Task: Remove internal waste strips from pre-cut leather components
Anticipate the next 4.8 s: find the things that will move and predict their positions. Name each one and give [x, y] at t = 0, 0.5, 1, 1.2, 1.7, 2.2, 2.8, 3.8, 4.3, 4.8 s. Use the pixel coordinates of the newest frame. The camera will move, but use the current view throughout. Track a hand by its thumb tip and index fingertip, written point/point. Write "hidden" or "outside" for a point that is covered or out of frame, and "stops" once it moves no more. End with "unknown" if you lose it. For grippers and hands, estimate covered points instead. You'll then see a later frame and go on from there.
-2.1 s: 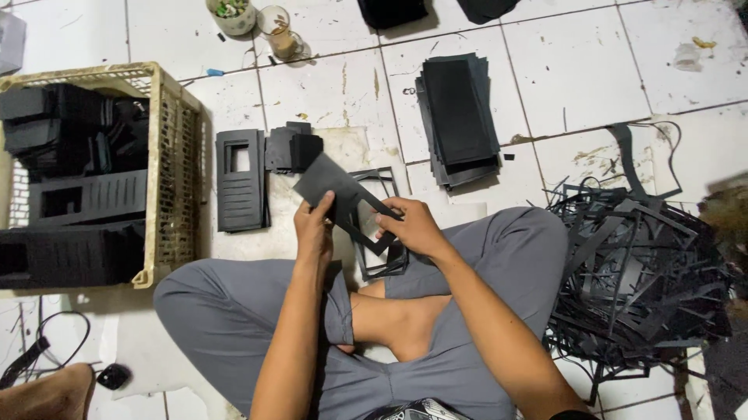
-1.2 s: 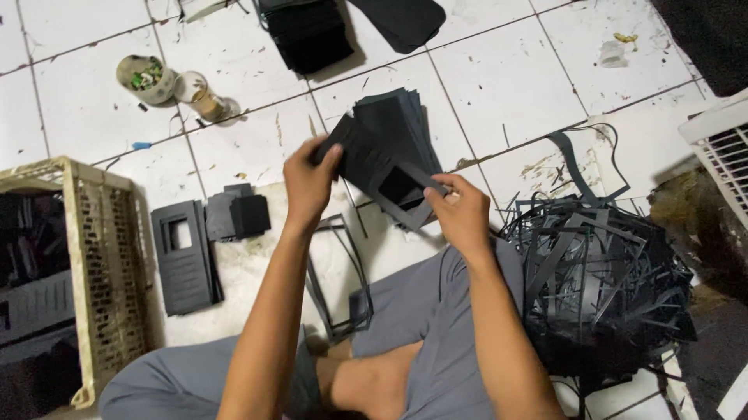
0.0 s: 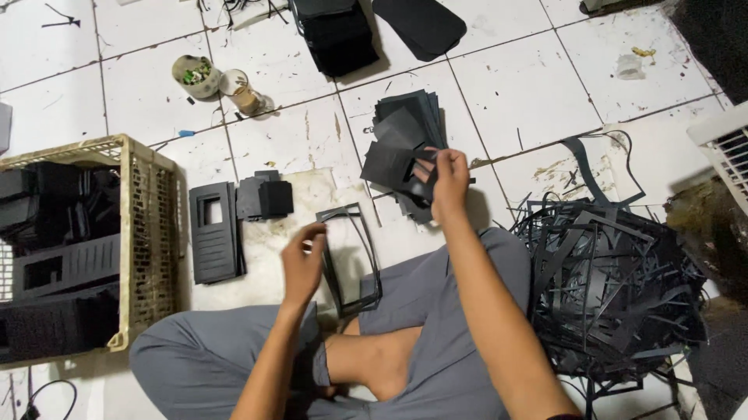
black leather panel with window and slots: [400, 170] [413, 151] [408, 144] [419, 173] [375, 265] [326, 277] [316, 285] [309, 267] [302, 269] [304, 274]
left hand: [322, 236]/[326, 228] [406, 178]/[388, 165] [412, 174]/[384, 147] [415, 165]/[383, 147] [337, 264]/[346, 237] [316, 256]/[319, 255] [312, 262]/[316, 253] [286, 252]/[301, 252] [290, 261]/[291, 248] [303, 266]/[301, 254]
right hand: [447, 150]/[444, 154] [464, 143]/[457, 149] [445, 149]/[439, 151] [454, 159]/[448, 160] [374, 252]/[372, 259] [337, 254]/[335, 241] [316, 283]/[312, 277] [348, 247]/[345, 243] [329, 253]/[321, 247] [311, 269]/[313, 267]

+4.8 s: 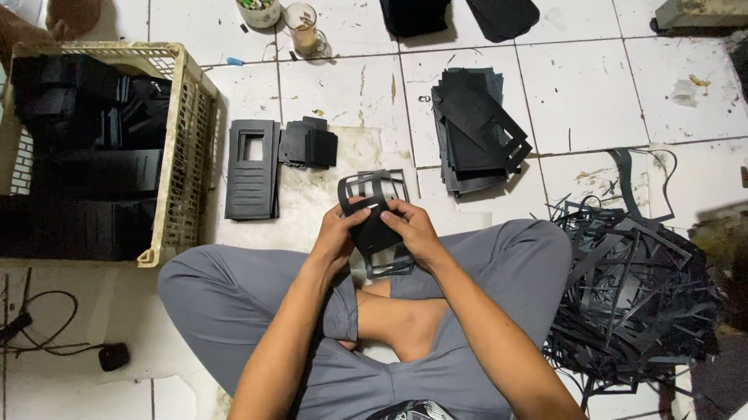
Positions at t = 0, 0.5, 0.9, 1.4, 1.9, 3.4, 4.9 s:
left hand: [370, 210]/[364, 199] [365, 207]/[360, 198] [370, 210]/[363, 201] [377, 214]/[371, 212] stops

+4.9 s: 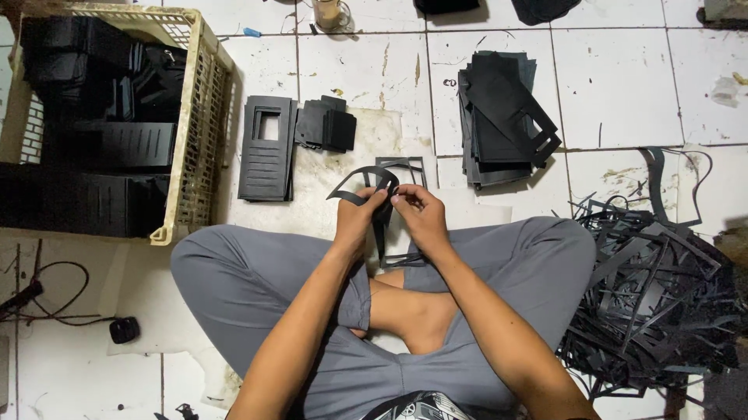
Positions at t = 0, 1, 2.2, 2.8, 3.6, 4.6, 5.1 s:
left hand: [387, 193]/[386, 192] [391, 197]/[383, 188] [366, 175]/[371, 171] [396, 198]/[393, 199] [387, 196]/[387, 196] [393, 199]/[384, 192] [400, 196]/[394, 193]
right hand: [392, 200]/[395, 192] [397, 198]/[397, 199] [411, 190]/[406, 183] [399, 202]/[401, 197] [398, 202]/[398, 197] [399, 199]/[400, 196] [418, 189]/[405, 182]

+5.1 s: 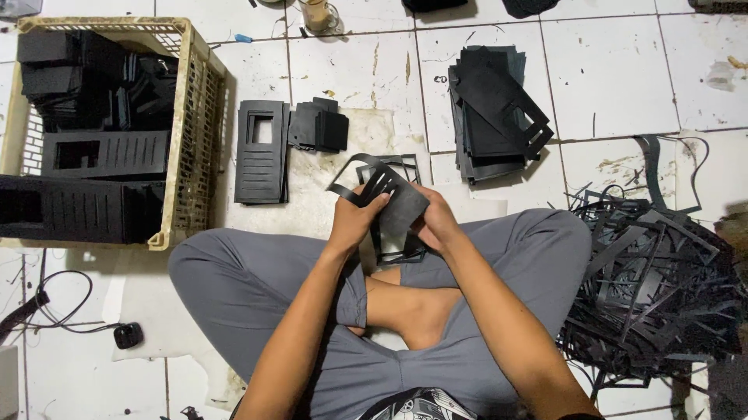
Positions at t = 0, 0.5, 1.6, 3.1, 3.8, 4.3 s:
black leather panel with window and slots: [383, 192] [374, 186] [365, 187] [375, 188] [371, 184] [368, 186]
left hand: [394, 197]/[388, 195] [383, 194]/[376, 191] [382, 197]/[371, 187] [391, 203]/[380, 189] [382, 198]/[374, 195] [389, 205]/[377, 189]
right hand: [413, 190]/[399, 184] [407, 201]/[395, 194] [403, 191]/[402, 179] [398, 201]/[401, 198] [398, 197]/[397, 195] [397, 202]/[397, 205]

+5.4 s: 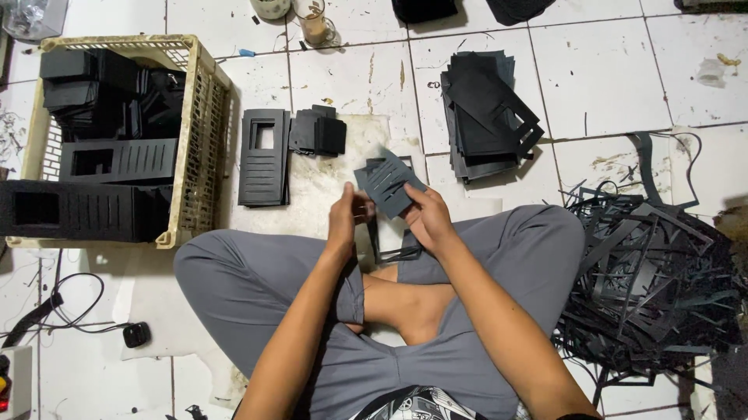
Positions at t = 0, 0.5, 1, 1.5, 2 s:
black leather panel with window and slots: [387, 183] [381, 178] [372, 175] [374, 177] [370, 184]
left hand: [346, 185]/[370, 202] [365, 195]/[367, 188] [367, 198]/[365, 187] [371, 196]/[367, 180] [381, 214]/[371, 190]
right hand: [408, 184]/[399, 178] [390, 194]/[391, 177] [374, 231]/[376, 230] [397, 199]/[393, 185] [392, 199]/[394, 197]

